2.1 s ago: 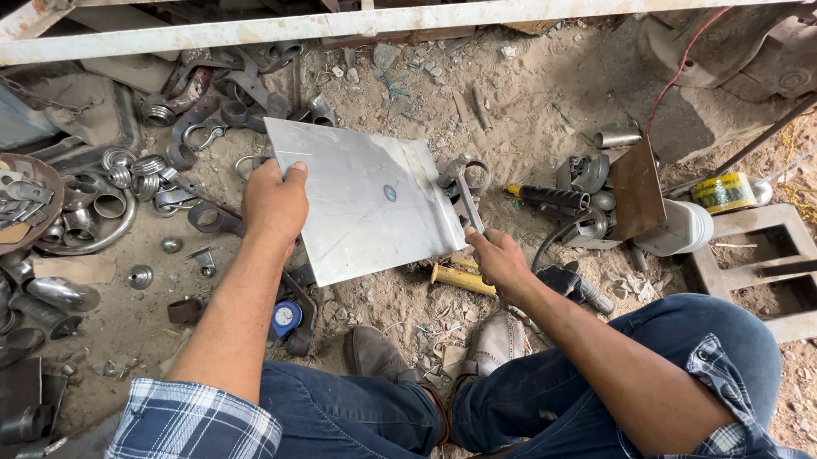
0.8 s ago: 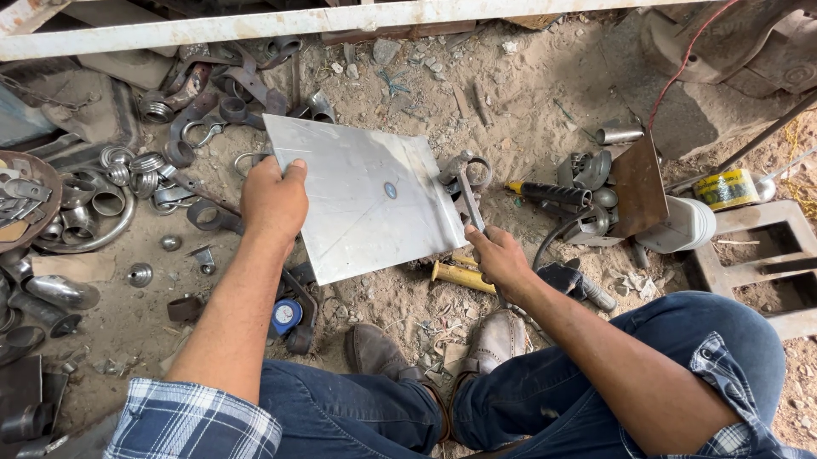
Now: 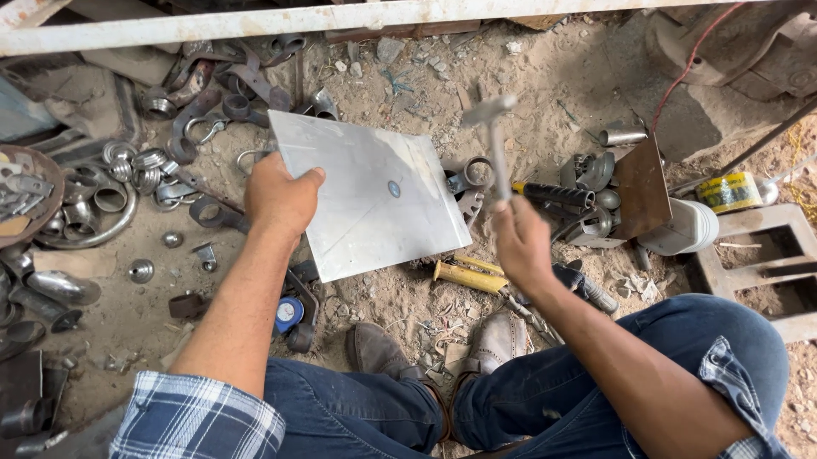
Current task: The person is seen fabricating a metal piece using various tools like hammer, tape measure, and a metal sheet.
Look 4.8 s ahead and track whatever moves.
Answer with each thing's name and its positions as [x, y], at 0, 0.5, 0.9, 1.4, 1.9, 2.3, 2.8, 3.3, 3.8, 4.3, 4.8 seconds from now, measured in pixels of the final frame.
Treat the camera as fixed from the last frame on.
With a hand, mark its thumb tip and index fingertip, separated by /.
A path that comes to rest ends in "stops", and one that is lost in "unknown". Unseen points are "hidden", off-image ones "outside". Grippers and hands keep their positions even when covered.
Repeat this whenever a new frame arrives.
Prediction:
metal sheet with welded bracket and pipe: [368, 195] [370, 195] [367, 196] [368, 195] [365, 192] [367, 194] [365, 191] [366, 191] [366, 207] [368, 210] [381, 216]
ball-peen hammer: [497, 150] [487, 166] [479, 184] [491, 160] [508, 152] [500, 158] [482, 184] [499, 143] [449, 195] [424, 196] [434, 195]
left hand: [320, 174]/[313, 162] [320, 174]/[313, 158] [317, 175]/[309, 161] [318, 176]/[307, 163] [314, 173]/[303, 162] [313, 175]/[306, 159] [310, 173]/[300, 157] [309, 174]/[300, 159] [301, 189]/[288, 186] [297, 200]/[283, 196] [331, 245]/[312, 238]
right hand: [499, 206]/[489, 215] [496, 211]/[494, 228] [492, 224]/[488, 240] [498, 208]/[500, 224] [504, 207]/[502, 218] [500, 209]/[506, 222] [498, 232]/[507, 234] [502, 191]/[503, 205] [465, 229]/[470, 249] [451, 236]/[444, 243] [457, 232]/[462, 241]

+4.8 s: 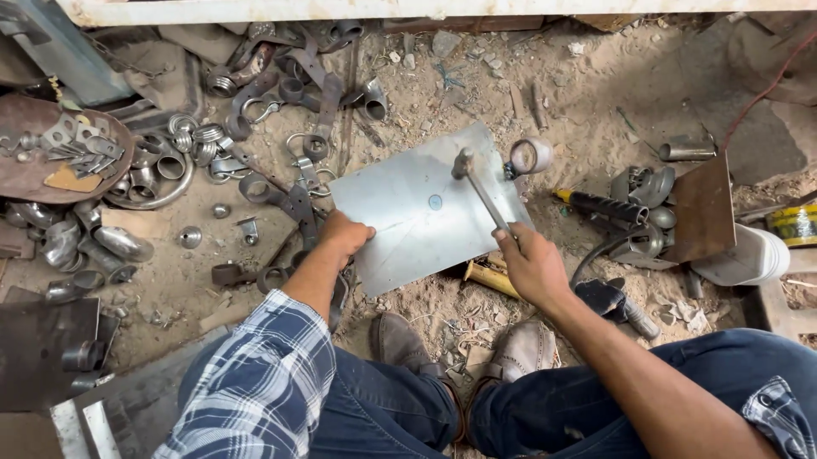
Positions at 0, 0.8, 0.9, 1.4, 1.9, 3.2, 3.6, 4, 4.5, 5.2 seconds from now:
metal sheet with welded bracket and pipe: [424, 209] [441, 203] [440, 204] [437, 206] [438, 208] [516, 161] [428, 161] [422, 169] stops
ball-peen hammer: [481, 194] [475, 206] [472, 199] [513, 149] [573, 127] [714, 93] [623, 117] [525, 202] [498, 223] [496, 213]
left hand: [372, 231]/[355, 223] [377, 223]/[359, 201] [377, 222]/[359, 201] [355, 221]/[357, 205] [360, 254]/[376, 185] [478, 155]/[443, 163] [373, 124]/[365, 137] [383, 133]/[359, 143] stops
right hand: [501, 233]/[505, 243] [502, 237]/[503, 248] [499, 233]/[501, 235] [534, 197]/[526, 215] [571, 180]/[569, 181] [699, 167]/[666, 166] [629, 184]/[608, 187] [561, 255]/[557, 238] [532, 260]/[534, 243] [531, 254]/[531, 243]

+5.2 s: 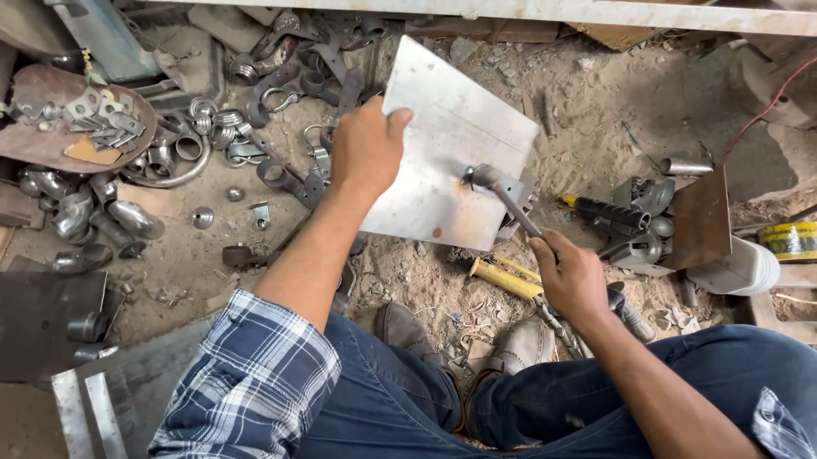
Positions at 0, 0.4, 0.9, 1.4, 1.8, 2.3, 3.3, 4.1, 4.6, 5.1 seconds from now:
ball-peen hammer: [508, 203] [519, 198] [509, 202] [511, 196] [524, 196] [511, 200] [584, 160] [591, 162] [576, 201] [591, 201]
left hand: [407, 113]/[390, 122] [403, 115]/[391, 124] [404, 114]/[384, 129] [399, 115]/[385, 128] [401, 115]/[383, 129] [393, 113]/[378, 127] [390, 112]/[382, 131] [385, 123]/[388, 121] [392, 125]/[371, 143] [388, 103]/[371, 121]
right hand: [541, 242]/[540, 233] [547, 239]/[548, 226] [541, 244]/[540, 226] [538, 240]/[538, 228] [544, 238]/[544, 220] [539, 241]/[542, 230] [589, 211]/[573, 213] [593, 212]/[579, 210] [580, 235]/[561, 239] [583, 235]/[566, 235]

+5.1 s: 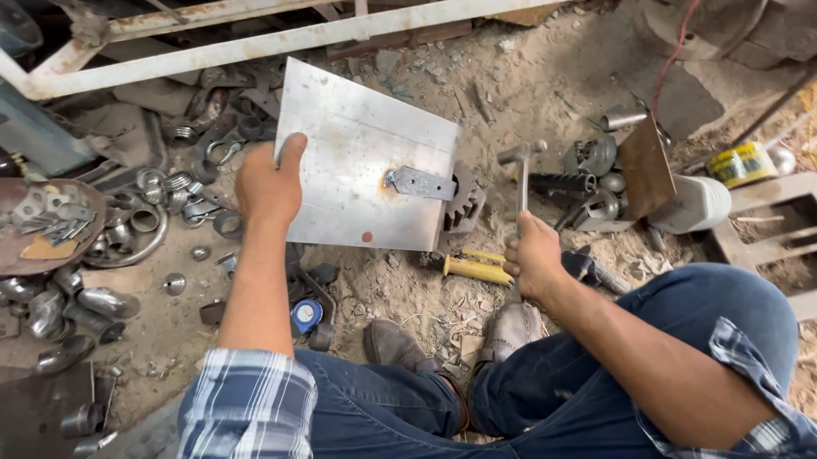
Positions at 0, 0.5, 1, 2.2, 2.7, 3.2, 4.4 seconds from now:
metal sheet with welded bracket and pipe: [368, 162] [362, 169] [352, 167] [366, 138] [370, 136] [355, 145] [362, 135]
ball-peen hammer: [523, 181] [496, 211] [487, 212] [539, 197] [517, 236] [501, 232] [466, 234]
left hand: [302, 138]/[293, 157] [289, 148]/[284, 177] [274, 143]/[269, 166] [299, 98]/[284, 120] [317, 77]/[299, 106] [283, 99]/[271, 127] [308, 76]/[293, 117]
right hand: [524, 214]/[510, 218] [506, 239]/[493, 244] [500, 236]/[486, 244] [529, 232]/[514, 237] [498, 259]/[493, 265] [481, 264]/[475, 275] [461, 245]/[456, 256]

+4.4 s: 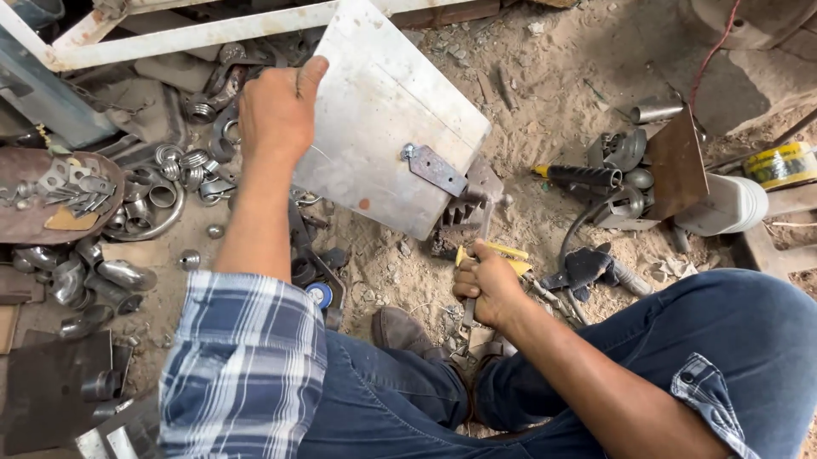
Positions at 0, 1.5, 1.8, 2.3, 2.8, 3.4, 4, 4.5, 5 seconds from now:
metal sheet with welded bracket and pipe: [380, 122] [365, 132] [368, 128] [363, 115] [375, 111] [291, 124] [261, 142] [263, 147] [260, 153]
ball-peen hammer: [484, 229] [487, 226] [476, 222] [478, 220] [479, 215] [450, 228] [428, 256] [445, 246] [439, 258]
heavy steel gear: [463, 201] [463, 201] [463, 201] [463, 201] [463, 201] [463, 201] [463, 201] [442, 187] [444, 186]
left hand: [325, 58]/[307, 101] [278, 79]/[266, 119] [288, 68]/[274, 124] [282, 39]/[261, 85] [312, 32]/[274, 96] [214, 62]/[158, 121] [186, 95]/[132, 147] [199, 100]/[144, 137] [209, 97]/[149, 138]
right hand: [479, 242]/[472, 252] [481, 249]/[472, 261] [470, 248]/[463, 260] [477, 246]/[468, 260] [478, 242]/[469, 255] [468, 271]/[468, 282] [441, 280]/[434, 295] [454, 268]/[447, 281] [453, 285]/[447, 300]

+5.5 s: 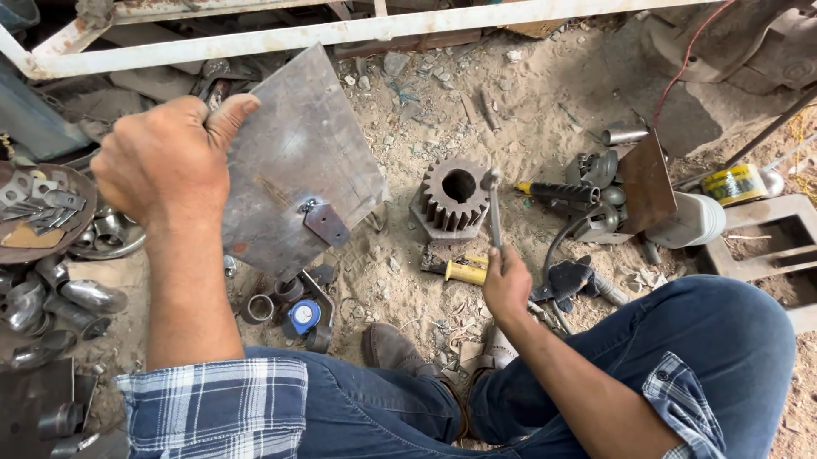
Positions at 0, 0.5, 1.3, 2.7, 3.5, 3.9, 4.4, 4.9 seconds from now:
metal sheet with welded bracket and pipe: [296, 166] [324, 159] [443, 193] [494, 197] [508, 236] [509, 235] [510, 233] [506, 240]
ball-peen hammer: [494, 213] [509, 243] [546, 287] stops
left hand: [258, 110]/[195, 148] [308, 110]/[249, 145] [460, 161]/[393, 162] [409, 212]/[413, 199] [406, 261]/[420, 237] [415, 260]/[425, 219] [425, 259]/[425, 214] [418, 264]/[424, 226]
right hand: [495, 251]/[493, 252] [526, 275]/[527, 260] [476, 215]/[486, 176] [646, 184]/[568, 184] [640, 174]/[591, 187] [644, 173]/[591, 187] [648, 173]/[593, 187] [635, 187]/[594, 192]

